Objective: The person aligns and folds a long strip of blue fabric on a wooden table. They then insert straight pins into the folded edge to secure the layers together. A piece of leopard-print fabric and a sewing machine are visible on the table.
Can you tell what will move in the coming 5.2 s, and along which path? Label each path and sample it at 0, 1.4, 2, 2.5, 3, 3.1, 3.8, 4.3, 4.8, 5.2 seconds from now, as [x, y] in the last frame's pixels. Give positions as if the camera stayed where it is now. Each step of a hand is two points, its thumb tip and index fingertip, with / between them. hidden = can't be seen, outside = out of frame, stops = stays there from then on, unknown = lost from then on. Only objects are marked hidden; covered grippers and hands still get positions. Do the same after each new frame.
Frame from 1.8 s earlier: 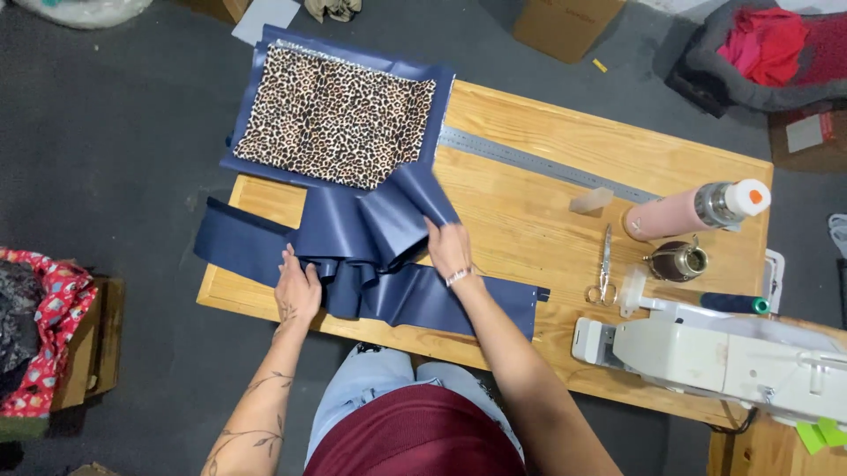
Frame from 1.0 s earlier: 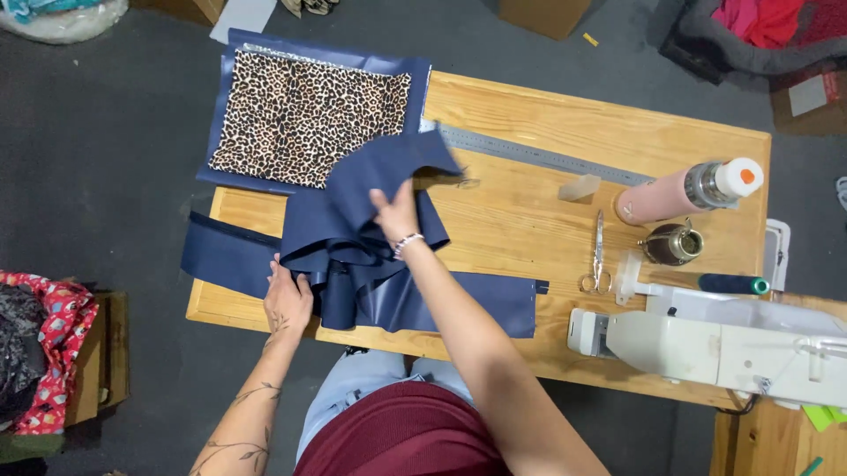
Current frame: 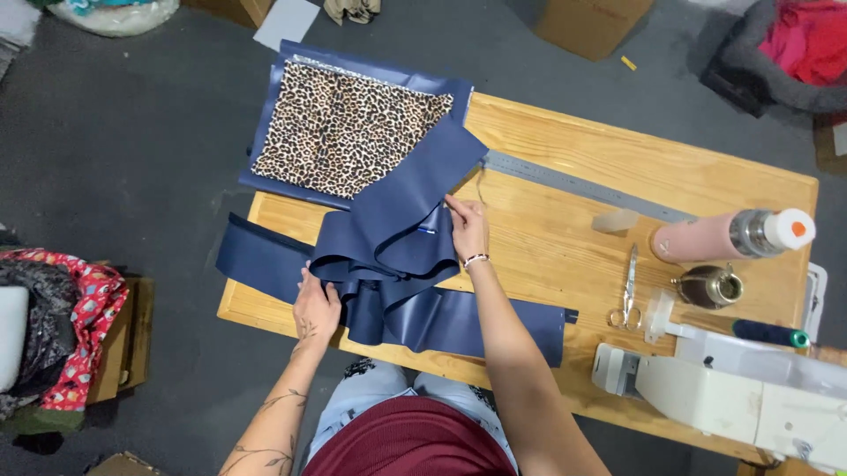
long navy blue fabric strip: [390, 264] [422, 284] [404, 287] [409, 286] [393, 284] [391, 284] [395, 290] stops
left hand: [328, 287]/[313, 268] [373, 302]/[353, 281] [293, 291]/[284, 265] [266, 283]/[272, 274] [252, 280]/[249, 273] [252, 281]/[250, 276] [248, 280]/[254, 262] [249, 283]/[253, 262] [250, 283]/[254, 262] [246, 266]/[249, 263]
right hand: [455, 212]/[447, 196] [531, 329]/[536, 327] [292, 273]/[295, 270] [346, 284]/[353, 287] [318, 274]/[324, 277] [318, 271]/[322, 274] [334, 265]/[339, 269] [338, 266]/[343, 269] stops

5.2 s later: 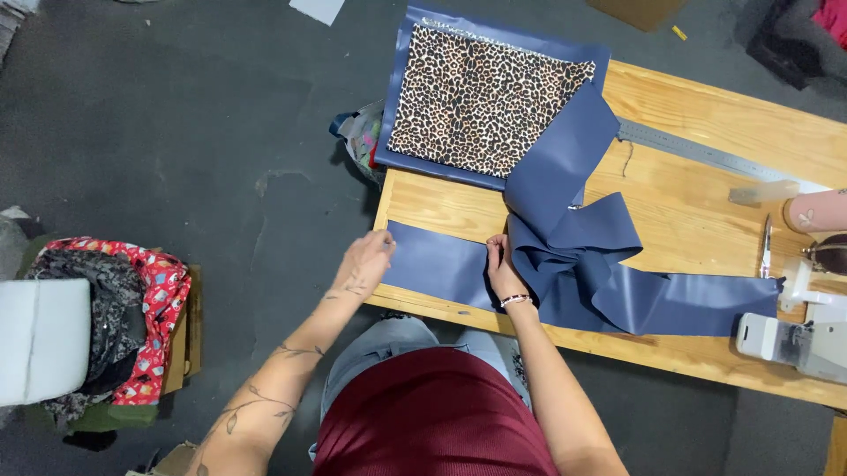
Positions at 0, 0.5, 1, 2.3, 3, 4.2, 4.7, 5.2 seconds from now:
long navy blue fabric strip: [562, 267] [561, 263] [552, 262] stops
left hand: [396, 247]/[394, 244] [425, 281]/[414, 245] [429, 279]/[413, 250] [427, 277]/[413, 257] [426, 279]/[413, 254] [425, 278]/[413, 259] [430, 280]/[415, 252] [429, 278]/[413, 249]
right hand: [488, 242]/[491, 244] [487, 243]/[490, 246] [400, 221]/[403, 216] [389, 224]/[392, 218] stops

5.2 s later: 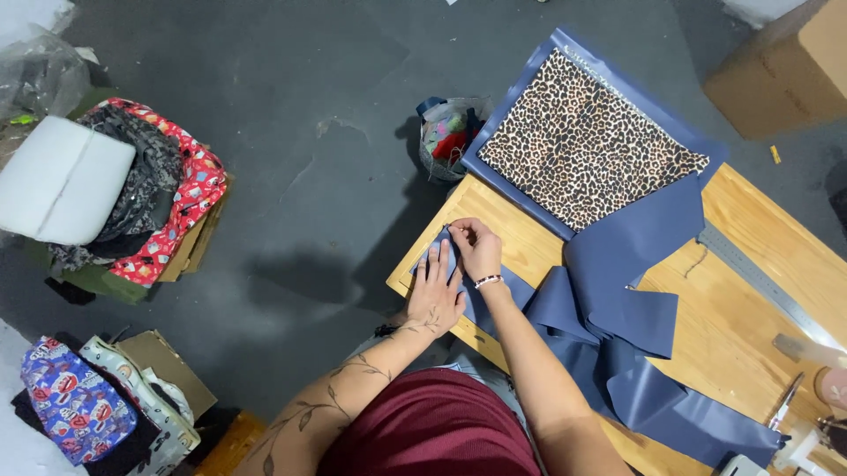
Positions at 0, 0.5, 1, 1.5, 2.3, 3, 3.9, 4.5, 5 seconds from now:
left hand: [465, 292]/[461, 260] [462, 295]/[459, 262] [449, 291]/[450, 259] [445, 279]/[449, 263] [436, 245]/[434, 234] [437, 244]/[440, 238] [435, 246]/[437, 238] [436, 244]/[440, 233] [448, 236]/[443, 231]
right hand: [448, 229]/[452, 225] [448, 239]/[449, 240] [441, 247]/[445, 242] [441, 248]/[445, 241] [447, 231]/[452, 232] [449, 231]/[453, 233] [446, 231]/[451, 232] [455, 229]/[457, 228] [468, 224]/[468, 224]

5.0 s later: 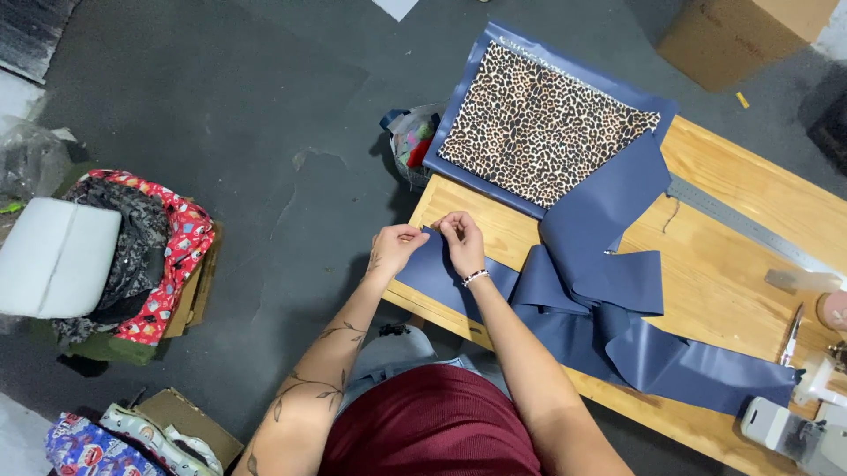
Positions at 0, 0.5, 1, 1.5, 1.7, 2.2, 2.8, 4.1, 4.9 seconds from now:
right hand: [441, 221]/[441, 221] [437, 230]/[438, 230] [433, 231]/[435, 232] [429, 231]/[432, 232] [426, 231]/[431, 232] [425, 229]/[426, 231] [425, 231]/[428, 234] [425, 227]/[427, 232] [420, 230]/[421, 232]

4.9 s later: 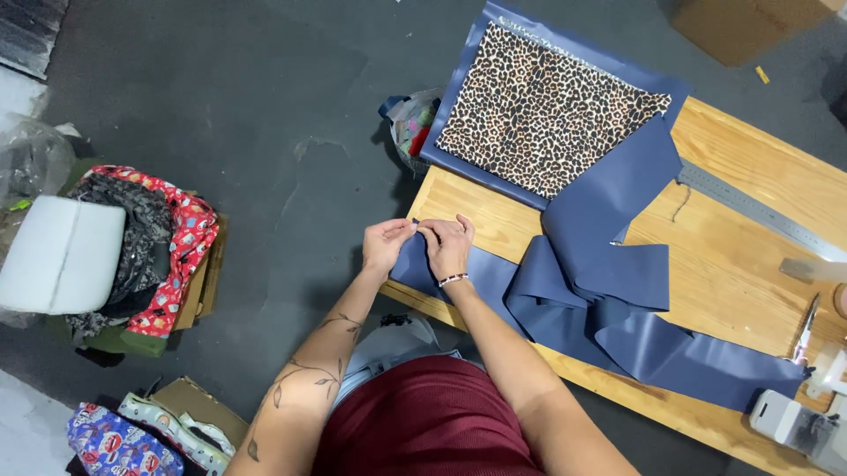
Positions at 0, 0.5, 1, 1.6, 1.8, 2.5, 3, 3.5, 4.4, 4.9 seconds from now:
left hand: [417, 226]/[413, 221] [417, 226]/[411, 221] [417, 242]/[412, 230] [409, 245]/[410, 231] [410, 245]/[411, 231] [409, 241]/[408, 229] [401, 278]/[395, 266] [400, 277]/[395, 264] [400, 279]/[415, 230] [417, 257]/[400, 239]
right hand: [418, 226]/[420, 229] [420, 226]/[419, 225] [419, 223]/[418, 222] [417, 229]/[418, 225] [417, 230]/[419, 226] [418, 229]/[423, 202] [417, 230]/[422, 225] [428, 260]/[429, 243] [448, 299]/[460, 258] [424, 250]/[428, 219]

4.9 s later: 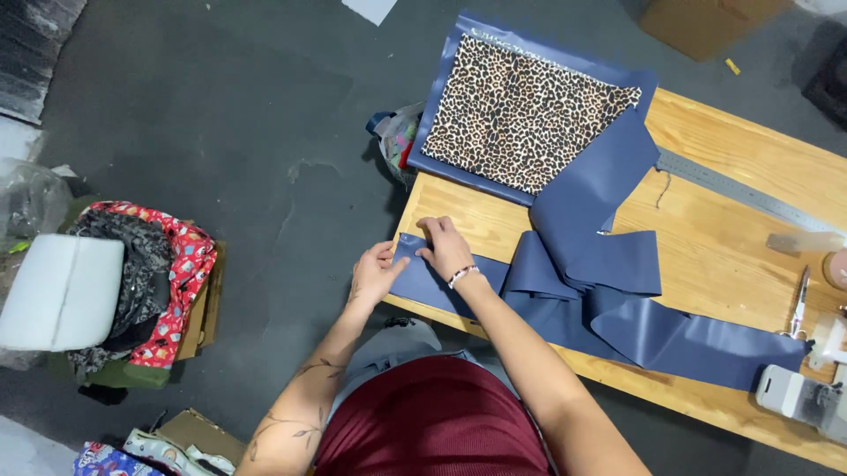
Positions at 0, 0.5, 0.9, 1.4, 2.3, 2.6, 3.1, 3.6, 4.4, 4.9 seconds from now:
long navy blue fabric strip: [572, 286] [574, 282] [595, 285] [617, 285] [596, 282] [594, 284] [596, 284] [593, 284] [590, 285] [587, 287]
left hand: [410, 261]/[392, 246] [433, 261]/[431, 254] [511, 312]/[517, 284] [583, 394]/[594, 350] [474, 265]/[472, 258] [460, 259]/[460, 252] [468, 258]/[466, 250] [472, 257]/[467, 248] [475, 256]/[469, 243] [470, 269]/[470, 255]
right hand: [416, 255]/[418, 224] [432, 260]/[437, 255] [510, 273]/[525, 273] [576, 315]/[588, 316] [480, 258]/[481, 259] [513, 235]/[507, 238] [508, 250]/[508, 258] [500, 252]/[499, 258] [490, 246]/[491, 250] [494, 243]/[496, 242]

